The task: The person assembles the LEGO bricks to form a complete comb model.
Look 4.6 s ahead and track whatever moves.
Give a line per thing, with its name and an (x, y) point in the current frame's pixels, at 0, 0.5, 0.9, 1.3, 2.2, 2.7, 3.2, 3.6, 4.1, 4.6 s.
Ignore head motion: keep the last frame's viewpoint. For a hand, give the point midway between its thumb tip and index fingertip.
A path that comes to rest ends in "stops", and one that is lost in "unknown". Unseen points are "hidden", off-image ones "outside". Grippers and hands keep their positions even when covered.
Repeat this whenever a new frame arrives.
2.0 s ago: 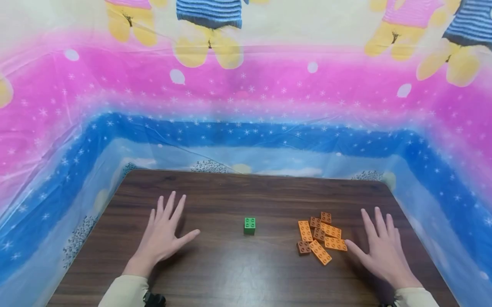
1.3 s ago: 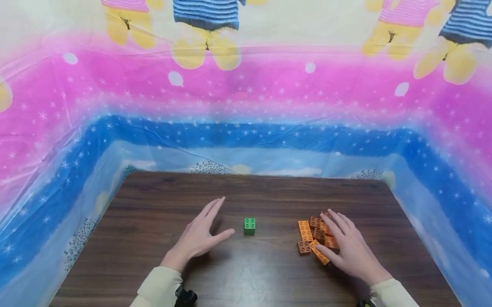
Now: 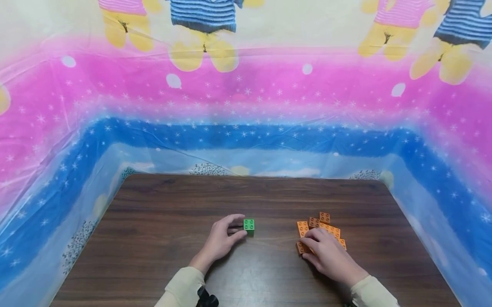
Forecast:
brown square LEGO brick: (301, 247) (301, 246) (298, 239) (291, 233) (270, 226) (263, 224) (256, 222) (253, 222) stops
right hand: (294, 243) (293, 241) (290, 234) (283, 230) (263, 222) (256, 220) (250, 219) (247, 219) stops

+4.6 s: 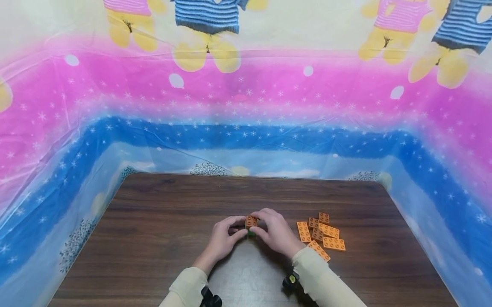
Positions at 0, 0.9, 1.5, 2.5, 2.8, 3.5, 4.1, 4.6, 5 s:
right hand: (245, 218) (244, 218) (244, 218) (247, 216) (247, 217) (247, 217) (248, 217) (265, 221) (280, 230)

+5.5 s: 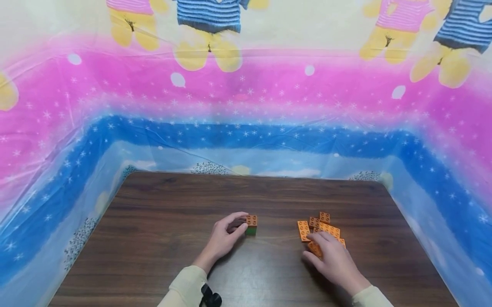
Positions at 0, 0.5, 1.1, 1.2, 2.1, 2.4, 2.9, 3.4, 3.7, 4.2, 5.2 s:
orange rectangular LEGO plate: (315, 249) (315, 249) (315, 249) (315, 249) (319, 252) (319, 252) (319, 249) (313, 242) (307, 237) (296, 231) (275, 224)
right hand: (297, 240) (308, 247) (308, 250) (309, 250) (310, 250) (310, 249) (311, 246) (305, 237) (299, 234) (289, 228) (269, 220)

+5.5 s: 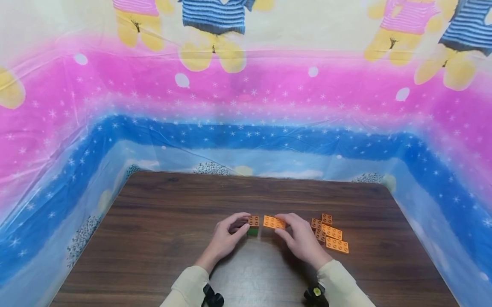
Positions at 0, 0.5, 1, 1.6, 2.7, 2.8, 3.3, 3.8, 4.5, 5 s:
orange rectangular LEGO plate: (274, 223) (269, 220) (264, 219) (261, 219) stops
right hand: (268, 220) (264, 217) (259, 216) (256, 216) stops

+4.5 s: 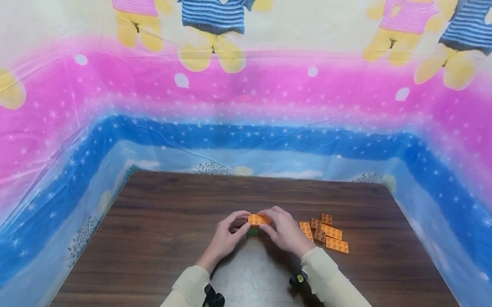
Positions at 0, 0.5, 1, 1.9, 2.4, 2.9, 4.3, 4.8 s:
right hand: (254, 217) (254, 216) (254, 216) (283, 218) (302, 225) (308, 228) (308, 234) (309, 233)

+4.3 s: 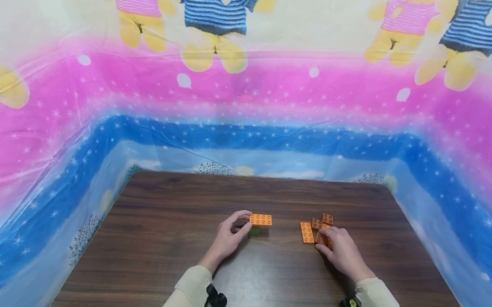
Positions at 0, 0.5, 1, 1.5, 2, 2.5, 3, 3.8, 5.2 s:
brown square LEGO brick: (321, 239) (322, 238) (321, 234) (317, 229) (313, 225) (304, 222) (296, 219) (283, 217) (261, 215)
right hand: (309, 234) (310, 233) (310, 229) (306, 225) (300, 221) (292, 217) (285, 215) (274, 213) (253, 212)

